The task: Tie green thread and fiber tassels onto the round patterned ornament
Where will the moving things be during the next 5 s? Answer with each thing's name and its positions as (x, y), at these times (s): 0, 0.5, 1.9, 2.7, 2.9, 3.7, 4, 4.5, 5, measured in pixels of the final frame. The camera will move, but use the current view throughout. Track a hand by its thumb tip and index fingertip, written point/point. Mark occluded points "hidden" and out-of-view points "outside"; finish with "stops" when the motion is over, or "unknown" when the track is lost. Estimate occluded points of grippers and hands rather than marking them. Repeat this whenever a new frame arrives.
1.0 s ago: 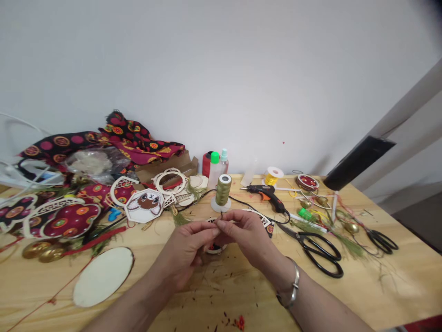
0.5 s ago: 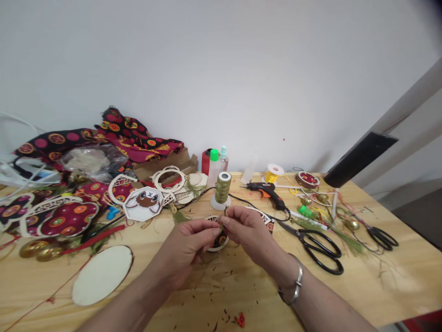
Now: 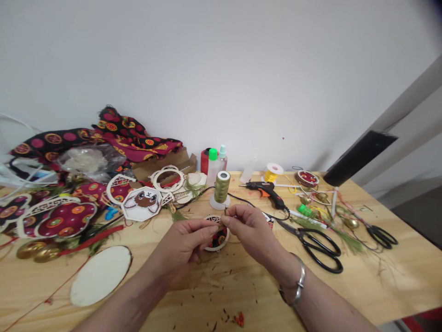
left hand: (220, 225)/(223, 229) (223, 227)/(224, 232) (216, 223)/(222, 227) (217, 223)/(214, 232) (221, 226)/(221, 232) (216, 225)/(214, 234) (223, 231)/(223, 238) (220, 234)/(227, 237) (190, 204)/(194, 216)

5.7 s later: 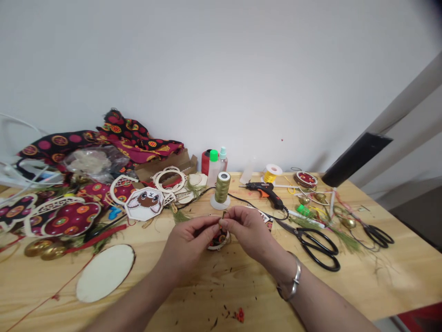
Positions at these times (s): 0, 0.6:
left hand: (222, 227)/(226, 220) (222, 228)/(222, 230)

